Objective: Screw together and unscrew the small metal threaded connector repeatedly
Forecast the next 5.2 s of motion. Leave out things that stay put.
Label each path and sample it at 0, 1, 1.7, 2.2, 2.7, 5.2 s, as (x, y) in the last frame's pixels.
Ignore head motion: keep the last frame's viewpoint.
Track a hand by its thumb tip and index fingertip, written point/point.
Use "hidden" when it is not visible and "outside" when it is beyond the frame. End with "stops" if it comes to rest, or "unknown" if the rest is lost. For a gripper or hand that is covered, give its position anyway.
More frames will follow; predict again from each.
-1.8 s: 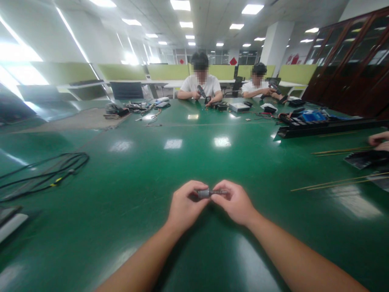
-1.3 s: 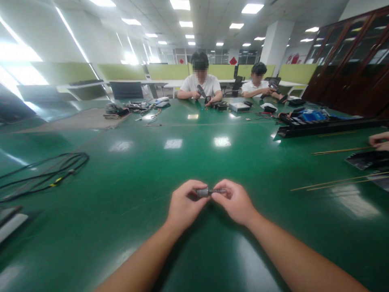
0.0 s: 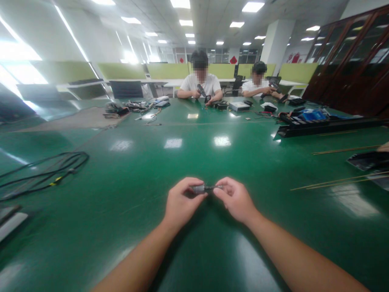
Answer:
small metal threaded connector: (204, 189) (189, 173) (147, 198) hidden hidden hidden
left hand: (205, 193)/(203, 185) (193, 177)/(186, 172) (161, 204)/(152, 196) unknown
right hand: (215, 191)/(216, 190) (228, 174)/(228, 192) (228, 174)/(226, 192) (225, 176)/(225, 193) (216, 187)/(221, 204) (216, 188)/(216, 202)

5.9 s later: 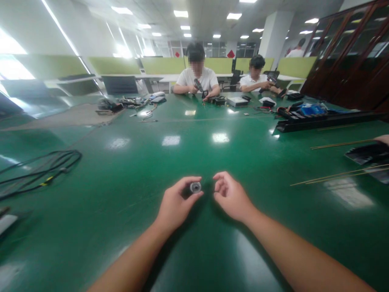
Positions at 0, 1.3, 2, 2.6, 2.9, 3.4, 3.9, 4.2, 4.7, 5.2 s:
small metal threaded connector: (195, 187) (204, 195) (205, 196) (206, 197) (206, 198) (206, 198) (204, 198) (203, 196) (202, 196) (201, 194)
left hand: (200, 192)/(200, 181) (203, 199)/(203, 193) (203, 199)/(203, 195) (205, 201)/(205, 195) (205, 201)/(205, 196) (205, 201)/(205, 196) (204, 200)/(204, 195) (204, 199)/(203, 195) (202, 199)/(201, 193) (201, 197)/(200, 191)
right hand: (218, 195)/(213, 181) (215, 200)/(210, 189) (211, 201)/(207, 196) (210, 201)/(208, 199) (210, 202)/(208, 200) (210, 202)/(209, 200) (209, 201)/(210, 199) (210, 200)/(211, 198) (211, 199)/(212, 196) (211, 197)/(213, 195)

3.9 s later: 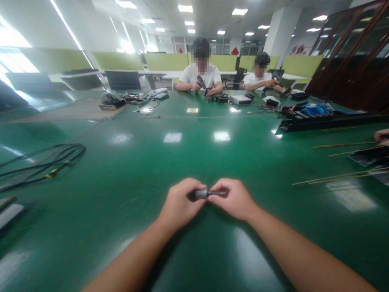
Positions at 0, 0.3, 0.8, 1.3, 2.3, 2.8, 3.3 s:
small metal threaded connector: (205, 194) (205, 192) (204, 192) (202, 190) (200, 188) (199, 187) (186, 169)
left hand: (205, 196)/(206, 191) (205, 196)/(204, 191) (203, 195)/(203, 189) (203, 193)/(201, 187) (200, 191)/(199, 184) (201, 190)/(197, 184) (192, 174)/(189, 168)
right hand: (210, 198)/(211, 196) (211, 196)/(212, 195) (212, 196)/(213, 193) (212, 194)/(214, 192) (214, 190)/(216, 189) (215, 188)/(218, 187) (231, 167)/(231, 182)

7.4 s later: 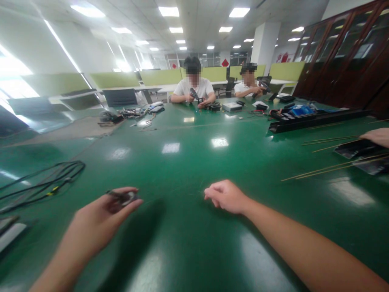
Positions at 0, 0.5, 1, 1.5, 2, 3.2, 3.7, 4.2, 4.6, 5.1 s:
small metal threaded connector: hidden (193, 193) (193, 196) (195, 194) (198, 186) (200, 195) stops
right hand: (204, 189)/(207, 202) (216, 174)/(214, 197) (210, 181)/(212, 204) (211, 182)/(212, 204) (211, 182)/(212, 204) (208, 204)/(204, 189) (210, 202)/(205, 193) (207, 202)/(205, 197) stops

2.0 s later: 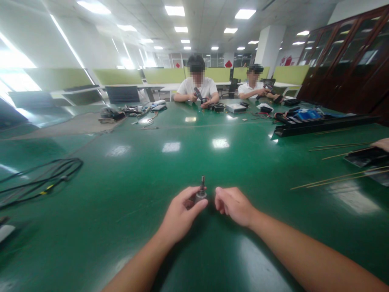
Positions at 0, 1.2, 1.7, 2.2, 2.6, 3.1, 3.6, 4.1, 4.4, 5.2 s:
small metal threaded connector: (202, 191) (204, 202) (205, 203) (205, 204) (206, 204) (206, 204) (206, 203) (204, 202) (203, 202) (200, 199)
left hand: (207, 200)/(207, 191) (203, 203)/(204, 198) (205, 204)/(205, 200) (205, 205)/(206, 202) (206, 205)/(208, 201) (206, 205)/(206, 202) (205, 204)/(206, 200) (204, 204)/(205, 199) (203, 203)/(204, 198) (200, 202)/(201, 196)
right hand: (216, 187)/(217, 211) (212, 211)/(208, 195) (214, 209)/(209, 200) (211, 209)/(209, 203) (211, 209)/(210, 205) (211, 209)/(211, 205) (210, 208)/(212, 205) (211, 206)/(212, 203) (212, 205)/(213, 203) (213, 202)/(215, 199)

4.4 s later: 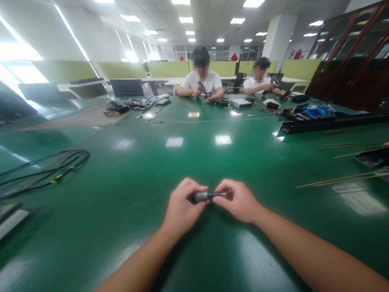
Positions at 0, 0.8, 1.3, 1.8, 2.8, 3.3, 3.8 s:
small metal threaded connector: (207, 195) (203, 193) (202, 192) (201, 191) (163, 192) hidden hidden
left hand: (206, 197)/(208, 192) (203, 195)/(204, 190) (202, 194)/(203, 188) (200, 192)/(200, 187) (176, 199)/(163, 184) unknown
right hand: (215, 199)/(216, 197) (216, 196)/(218, 193) (217, 195)/(220, 192) (218, 194)/(220, 192) (230, 171)/(231, 188) (221, 177)/(226, 191) (215, 186)/(221, 196)

